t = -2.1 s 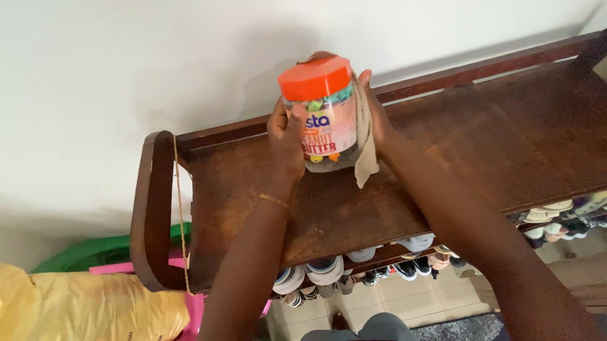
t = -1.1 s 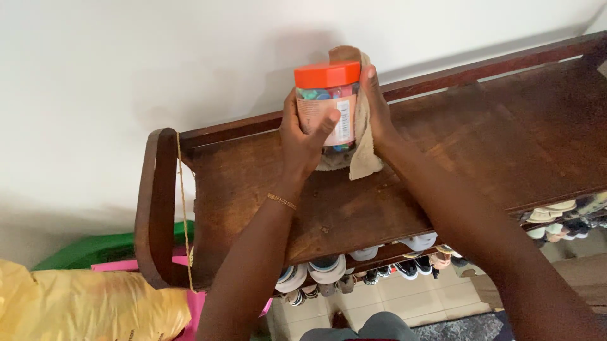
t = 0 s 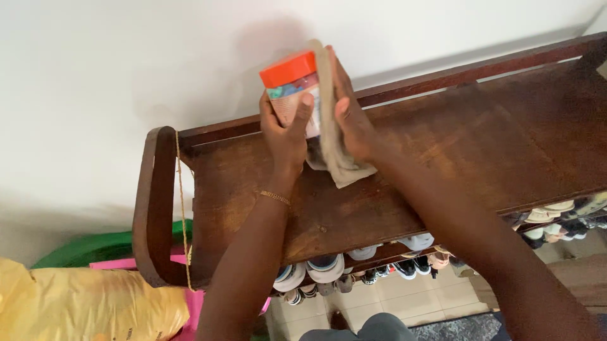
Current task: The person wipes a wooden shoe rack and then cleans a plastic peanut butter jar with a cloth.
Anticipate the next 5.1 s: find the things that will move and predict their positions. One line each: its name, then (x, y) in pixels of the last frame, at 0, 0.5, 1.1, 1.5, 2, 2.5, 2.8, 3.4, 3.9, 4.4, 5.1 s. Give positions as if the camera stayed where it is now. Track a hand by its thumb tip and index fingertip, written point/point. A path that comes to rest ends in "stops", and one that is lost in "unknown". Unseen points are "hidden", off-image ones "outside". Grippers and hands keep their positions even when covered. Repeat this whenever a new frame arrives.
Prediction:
plastic peanut butter jar with orange lid: (297, 97) (331, 113) (333, 105) (333, 117) (329, 113) (278, 94) (271, 92) (325, 115) (309, 107) (274, 103) (275, 95)
beige cloth: (331, 135) (369, 142) (363, 142) (367, 141) (370, 147) (322, 143) (311, 143) (369, 139) (354, 144) (329, 143) (323, 137)
left hand: (305, 98)/(282, 82) (319, 126)/(315, 86) (314, 107)/(296, 82) (343, 132)/(319, 89) (331, 136)/(314, 92) (285, 101)/(269, 93) (279, 98)/(269, 90) (312, 122)/(313, 101) (268, 105)/(289, 95) (238, 119)/(244, 105) (271, 102)/(230, 108)
right hand: (340, 106)/(331, 56) (381, 68)/(331, 71) (383, 68)/(340, 74) (381, 67)/(339, 74) (382, 66)/(329, 78) (334, 113)/(311, 72) (314, 131)/(300, 83) (375, 67)/(323, 56) (361, 79)/(307, 91) (338, 101)/(319, 85) (298, 153)/(297, 110)

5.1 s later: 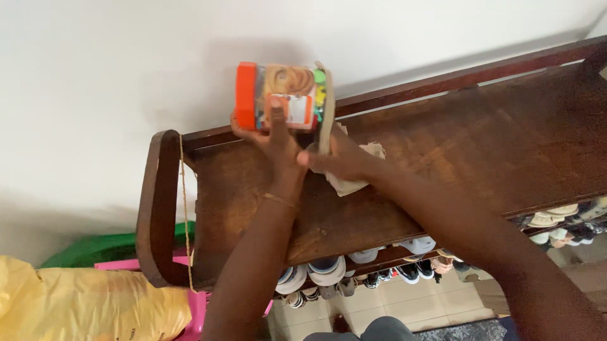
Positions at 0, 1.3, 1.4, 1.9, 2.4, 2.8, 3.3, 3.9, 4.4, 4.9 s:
plastic peanut butter jar with orange lid: (281, 97) (275, 100) (268, 100) (272, 100) (263, 99) (263, 99) (259, 97) (308, 101) (277, 101) (278, 100)
beige cloth: (329, 138) (323, 143) (320, 144) (326, 148) (323, 153) (326, 157) (326, 155) (349, 146) (318, 123) (310, 114)
left hand: (277, 103)/(236, 109) (264, 104)/(237, 114) (255, 108)/(232, 114) (266, 105)/(237, 108) (255, 104)/(227, 110) (257, 102)/(226, 108) (257, 101)/(223, 110) (300, 108)/(267, 99) (255, 106)/(268, 96) (259, 96)/(272, 88)
right hand: (304, 154)/(303, 112) (318, 145)/(328, 74) (318, 145)/(318, 79) (325, 148)/(313, 88) (318, 148)/(307, 95) (325, 144)/(307, 94) (323, 145)/(307, 101) (356, 102)/(333, 79) (317, 161)/(321, 88) (303, 167)/(286, 121)

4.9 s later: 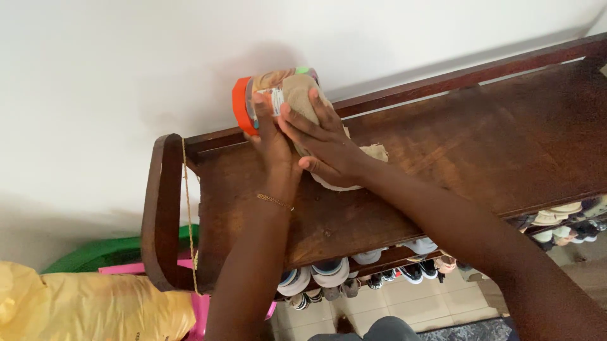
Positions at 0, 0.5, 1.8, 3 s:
plastic peanut butter jar with orange lid: (274, 100) (293, 104) (303, 96) (305, 98)
beige cloth: (305, 114) (328, 144) (351, 149) (345, 158)
left hand: (254, 97)/(267, 89) (283, 106)/(263, 107) (330, 119)/(261, 90) (335, 123)/(265, 76)
right hand: (300, 167)/(282, 122) (326, 128)/(312, 81) (370, 78)/(315, 91) (357, 86)/(326, 67)

